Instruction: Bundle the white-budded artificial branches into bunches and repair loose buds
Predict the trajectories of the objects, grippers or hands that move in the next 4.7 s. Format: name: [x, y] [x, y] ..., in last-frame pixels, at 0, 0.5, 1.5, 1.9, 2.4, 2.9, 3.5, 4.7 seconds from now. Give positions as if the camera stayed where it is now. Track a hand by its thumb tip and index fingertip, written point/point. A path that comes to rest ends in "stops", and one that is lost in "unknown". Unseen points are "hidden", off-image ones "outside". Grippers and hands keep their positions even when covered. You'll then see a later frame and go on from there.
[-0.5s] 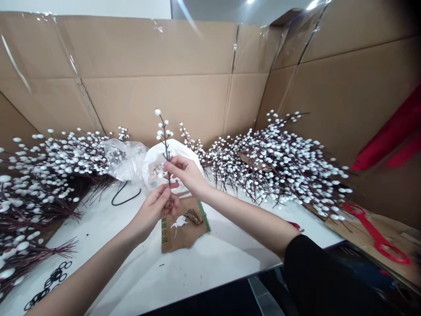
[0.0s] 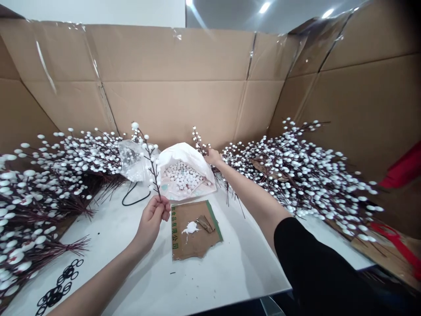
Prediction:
bunch of white-budded branches: [149, 160] [154, 165] [155, 166] [156, 166] [156, 168] stops
white-budded branch: [200, 143] [195, 146] [174, 161] [163, 163] hidden hidden hidden hidden
left hand: [166, 201]/[166, 203] [164, 200]/[166, 205] [165, 200]/[167, 205] [162, 199]/[164, 207] [165, 200]/[166, 202] [166, 201]/[167, 204] [158, 201]/[157, 210] [166, 203]/[163, 208]

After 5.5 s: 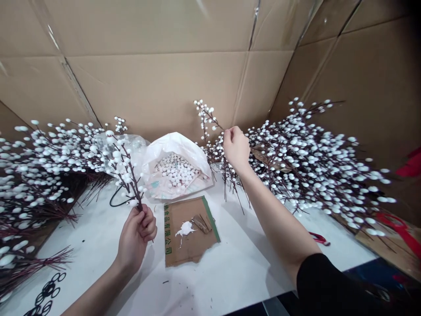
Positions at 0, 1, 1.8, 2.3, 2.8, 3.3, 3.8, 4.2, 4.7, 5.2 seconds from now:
bunch of white-budded branches: [126, 172] [115, 171] [87, 169] [108, 166] [112, 166] [112, 165] [94, 167] [80, 164] [122, 163] [112, 166]
white-budded branch: [210, 118] [114, 166] hidden hidden hidden hidden hidden hidden hidden hidden
white-budded branch: hidden hidden hidden hidden [190, 127] [211, 113] [192, 150] [179, 159] [161, 158] [130, 156]
white-budded branch: hidden [181, 134] [181, 134] [186, 134] [182, 128] [198, 98] [149, 120] [128, 137] [141, 155] [143, 154]
left hand: [149, 207]/[145, 216] [135, 209]/[141, 204] [132, 206]/[135, 216] [137, 206]/[142, 213] [138, 206]/[143, 214] [138, 205]/[143, 213] [134, 205]/[138, 212] [122, 204]/[125, 210] [141, 202]/[142, 211] [135, 203]/[138, 210]
right hand: [228, 131]/[225, 136] [144, 222]/[145, 227] [165, 167]/[164, 173] [196, 151]/[199, 148] [201, 138]/[203, 136] [211, 121]/[210, 121] [176, 156]/[180, 154] [161, 173]/[166, 168] [160, 182]/[156, 178] [158, 175]/[159, 172]

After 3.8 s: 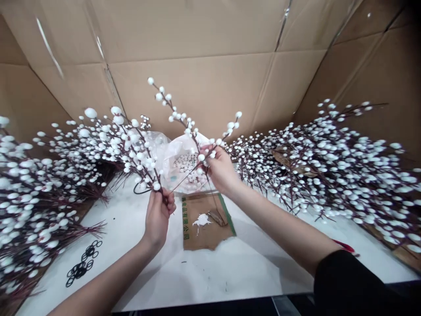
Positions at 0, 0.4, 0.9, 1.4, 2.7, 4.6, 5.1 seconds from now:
bunch of white-budded branches: [135, 154] [127, 150] [154, 153] [147, 154] [93, 113] [151, 142] [155, 141]
white-budded branch: [216, 146] [203, 152] [188, 150] [161, 147] hidden hidden hidden
white-budded branch: [179, 117] [160, 131] [170, 147] [171, 147] [190, 125] hidden hidden
left hand: [164, 189]/[165, 196] [154, 186]/[157, 192] [168, 188]/[168, 196] [163, 188]/[164, 195] [154, 144]/[155, 151] [168, 183]/[173, 186] [165, 182]/[166, 193]
right hand: [201, 150]/[204, 148] [187, 164]/[190, 160] [185, 172]/[182, 168] [183, 166]/[184, 164] [183, 140]/[182, 139] unknown

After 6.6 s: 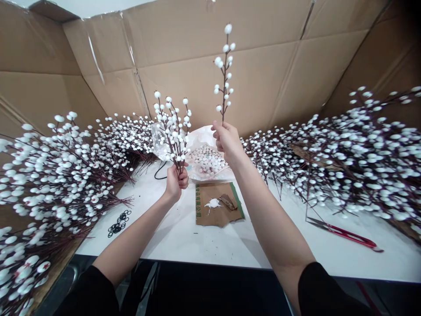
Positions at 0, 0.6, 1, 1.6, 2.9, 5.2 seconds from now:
bunch of white-budded branches: [173, 133] [174, 134] [176, 134] [157, 142] hidden [181, 146]
white-budded branch: [225, 77] [232, 80] [225, 82] [205, 98] hidden hidden
left hand: [177, 164]/[186, 166] [180, 165]/[188, 166] [180, 165]/[189, 167] [172, 164]/[177, 168] unknown
right hand: [214, 121]/[215, 129] [222, 123]/[220, 125] [218, 125]/[217, 127] [202, 138]/[200, 136] [184, 162]/[183, 162] [197, 190]/[190, 185]

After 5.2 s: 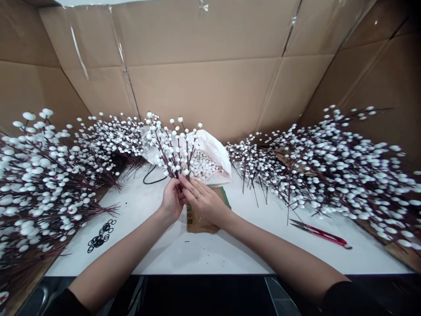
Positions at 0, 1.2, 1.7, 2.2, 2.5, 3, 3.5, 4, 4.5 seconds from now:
bunch of white-budded branches: [172, 151] [178, 150] [178, 150] [175, 153] [173, 154] [173, 153] [172, 149] [164, 157] [164, 155]
white-budded branch: hidden hidden [193, 142] [201, 131] [210, 127] [194, 137] [216, 130] [219, 126] [219, 127]
right hand: [189, 197]/[181, 191] [192, 195]/[182, 186] [195, 195]/[186, 184] [198, 195]/[188, 184] [200, 195]/[191, 183] [198, 205]/[185, 191] [202, 195]/[192, 186] stops

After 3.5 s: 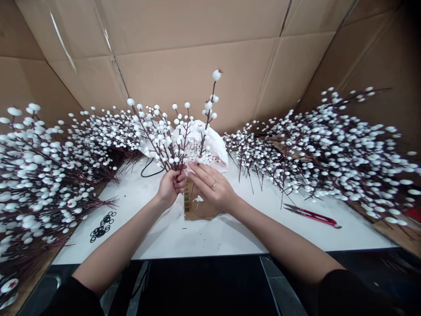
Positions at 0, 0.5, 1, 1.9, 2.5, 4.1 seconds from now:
bunch of white-budded branches: [166, 140] [158, 148] [157, 146] [166, 142] [164, 140] [169, 143]
white-budded branch: [208, 118] [211, 114] [211, 114] [210, 116] [210, 113] [183, 134]
right hand: [197, 184]/[186, 175] [198, 183]/[188, 175] [199, 183]/[188, 175] [199, 183]/[189, 175] [198, 183]/[189, 176] [189, 188]/[173, 180]

